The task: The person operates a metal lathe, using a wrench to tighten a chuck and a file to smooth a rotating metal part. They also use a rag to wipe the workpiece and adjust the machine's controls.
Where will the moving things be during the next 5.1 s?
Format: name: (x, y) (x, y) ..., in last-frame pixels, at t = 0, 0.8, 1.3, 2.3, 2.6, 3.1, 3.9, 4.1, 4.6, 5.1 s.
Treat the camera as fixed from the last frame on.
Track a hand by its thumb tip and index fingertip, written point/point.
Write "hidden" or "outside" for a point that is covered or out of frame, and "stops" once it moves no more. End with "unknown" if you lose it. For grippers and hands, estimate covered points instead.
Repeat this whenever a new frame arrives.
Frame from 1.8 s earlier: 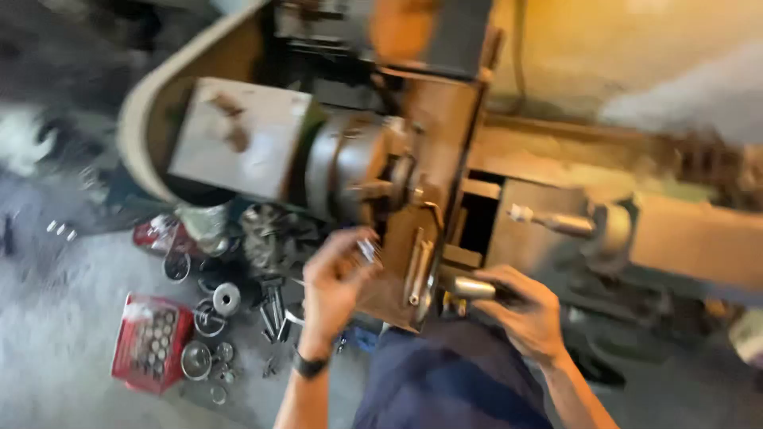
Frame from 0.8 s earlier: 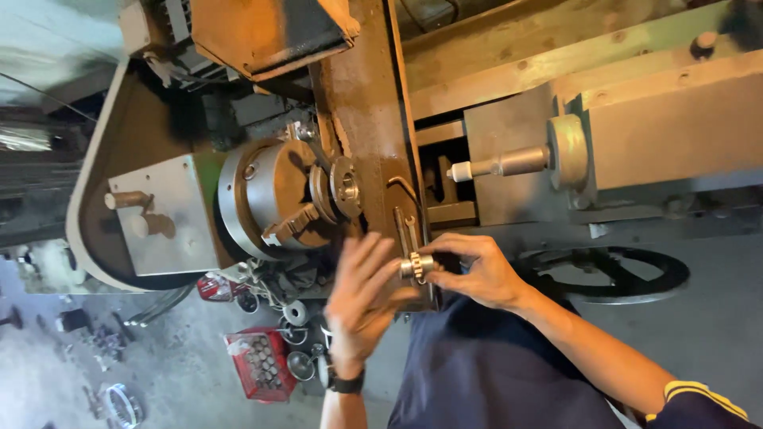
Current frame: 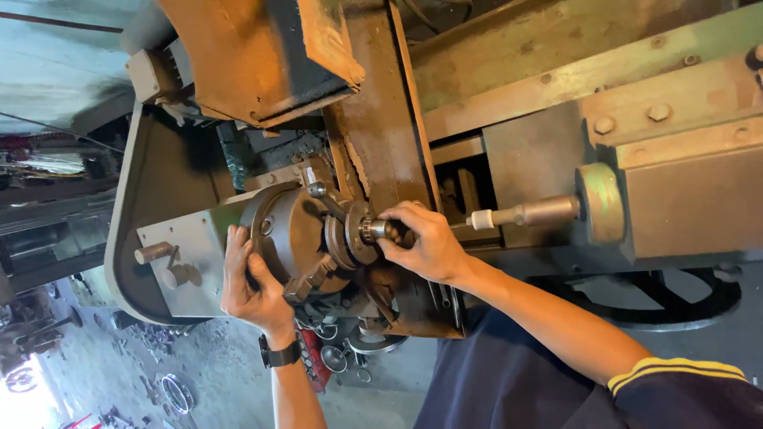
short steel mandrel: (380, 229) (373, 230) (367, 227) (358, 230) stops
round lathe chuck with clamping fixture: (298, 238) (296, 240) (295, 237) (296, 238) (294, 241) (290, 229) (285, 223) (284, 224) (294, 224) (299, 234)
left hand: (251, 250)/(248, 239) (249, 253)/(250, 243) (237, 258)/(246, 239) (257, 244)/(233, 225) (256, 251)/(236, 235) (352, 245)/(298, 225) (357, 235)/(318, 234) (355, 237)/(318, 236) (352, 253)/(306, 239) (258, 221)/(236, 203)
right hand: (382, 242)/(383, 217) (375, 245)/(372, 217) (368, 239)/(370, 217) (347, 163)/(341, 185) (349, 164)/(341, 182) (351, 161)/(333, 183) (347, 162)/(344, 192) (347, 165)/(348, 193) (356, 172)/(350, 189) (441, 313)/(445, 284)

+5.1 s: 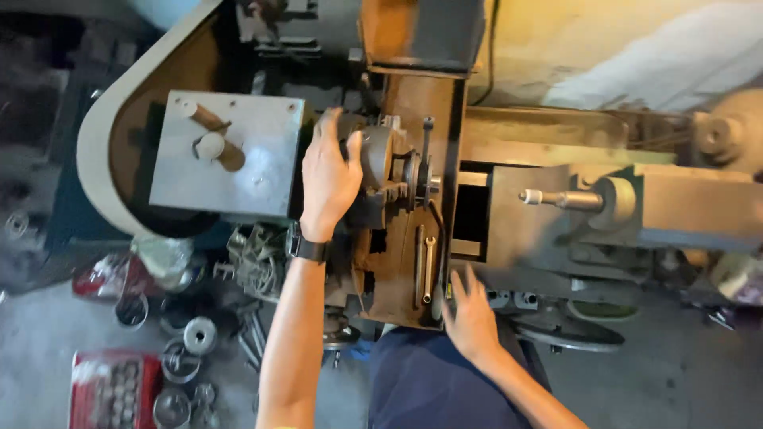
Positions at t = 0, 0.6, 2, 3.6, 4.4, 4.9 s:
short steel mandrel: (434, 185) (434, 185) hidden (500, 205) (215, 199) (236, 181)
round lathe chuck with clamping fixture: (370, 170) (363, 171) (345, 204) stops
green and grey hinged chuck guard: (422, 33) (422, 33) (422, 33) (422, 33) (422, 33) outside
slim steel wrench: (418, 265) (418, 265) (417, 246) (432, 272) (408, 263) (408, 263)
left hand: (355, 134)/(336, 108) (353, 139)/(331, 124) (434, 184)/(441, 175) (497, 225)/(497, 200) (236, 196)/(200, 186) outside
right hand: (444, 305)/(455, 276) (429, 307)/(444, 300) (410, 277)/(401, 258) (449, 319)/(441, 316) (459, 322)/(456, 314) unknown

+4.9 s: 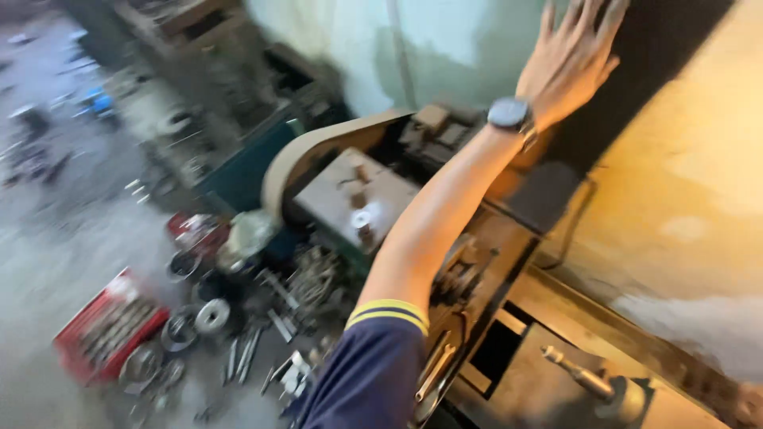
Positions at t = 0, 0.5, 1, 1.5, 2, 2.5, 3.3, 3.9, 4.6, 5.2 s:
green and grey hinged chuck guard: (608, 89) (582, 146) (582, 208) (566, 275) (577, 278) stops
grinding spindle carriage with motor: outside outside (635, 379) (631, 406) (577, 341) (555, 319) (638, 303) (638, 303) (638, 303) (612, 297)
left hand: (613, 51)/outside (757, 213)/outside (469, 333)/(461, 273) (438, 359)/(412, 311) outside outside (677, 413)/(703, 391) (681, 421)/(697, 400) (676, 414)/(719, 407) (636, 389)/(687, 360)

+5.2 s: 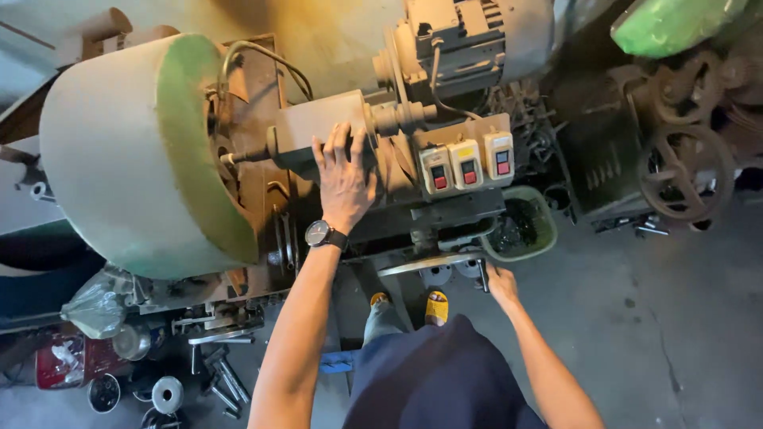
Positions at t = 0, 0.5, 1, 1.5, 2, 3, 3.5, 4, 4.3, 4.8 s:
large feed handwheel: (432, 262) (432, 271) (436, 275) (426, 268) (437, 267) (443, 267) (444, 269) (440, 272) (433, 272) (461, 256)
grinding spindle carriage with motor: (320, 129) (313, 140) (314, 146) (312, 140) (310, 141) (330, 136) (328, 139) (337, 139) (343, 134) (338, 120)
left hand: (373, 178)/(361, 129) (368, 176)/(348, 140) (365, 188)/(348, 149) (366, 184)/(349, 141) (362, 191)/(349, 143) (381, 173)/(373, 138) (375, 180)/(370, 141) (384, 173)/(376, 142) (391, 191)/(384, 142) (443, 232)/(448, 197)
right hand: (489, 263)/(488, 276) (407, 300)/(410, 303) (384, 308)/(386, 310) (470, 279)/(474, 282) (378, 297)/(383, 306) (423, 293)/(426, 302) (400, 305)/(403, 309) (504, 287)/(510, 286) (487, 278)/(493, 274) (514, 214)/(518, 204)

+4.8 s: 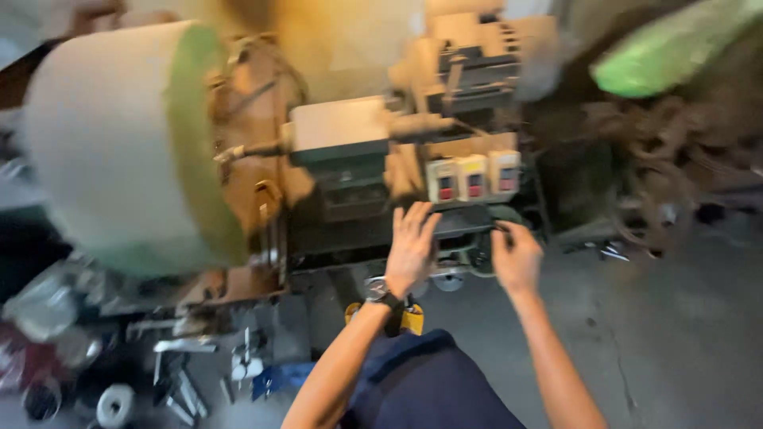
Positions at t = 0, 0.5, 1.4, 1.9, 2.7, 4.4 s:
large feed handwheel: (451, 268) (451, 268) (408, 315) (409, 317) (411, 316) (435, 307)
grinding spindle carriage with motor: (340, 131) (340, 131) (313, 187) (327, 197) (386, 175) (393, 160)
left hand: (430, 247)/(436, 213) (429, 230)/(433, 190) (366, 320)/(361, 307) (374, 322)/(369, 301) (306, 331)/(298, 314) unknown
right hand: (497, 232)/(500, 222) (459, 231)/(463, 190) (427, 336)/(438, 323) (369, 360)/(367, 361) (382, 347)/(379, 348) (327, 339)/(322, 333)

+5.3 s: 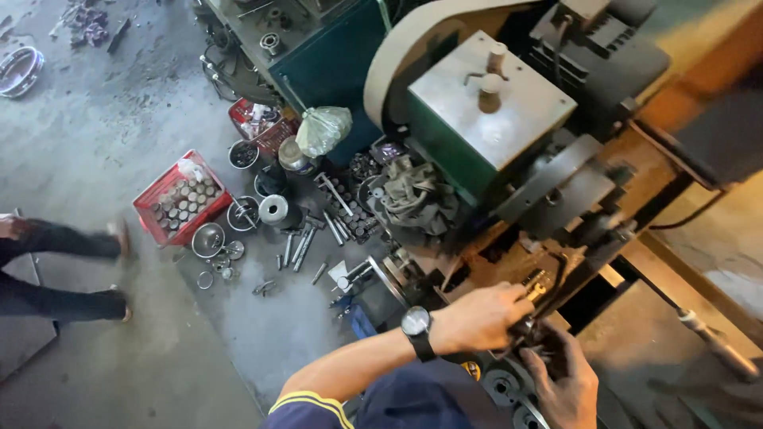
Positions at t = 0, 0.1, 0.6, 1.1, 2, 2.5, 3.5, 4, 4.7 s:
short steel mandrel: (529, 332) (528, 333) (550, 330) (593, 346) (610, 253) (628, 246) (674, 245) stops
round lathe chuck with clamping fixture: (566, 197) (566, 197) (566, 197) (566, 197) (586, 186) (591, 188) (624, 190) (597, 199) (599, 197)
left hand: (514, 334)/(523, 313) (500, 329)/(520, 307) (540, 343)/(555, 317) (602, 356)/(619, 330) (599, 155)/(608, 143) (595, 156)/(603, 146) (602, 205)/(610, 193) (627, 260)/(612, 221) (611, 256)/(603, 216)
right hand: (533, 351)/(551, 324) (520, 342)/(534, 323) unknown

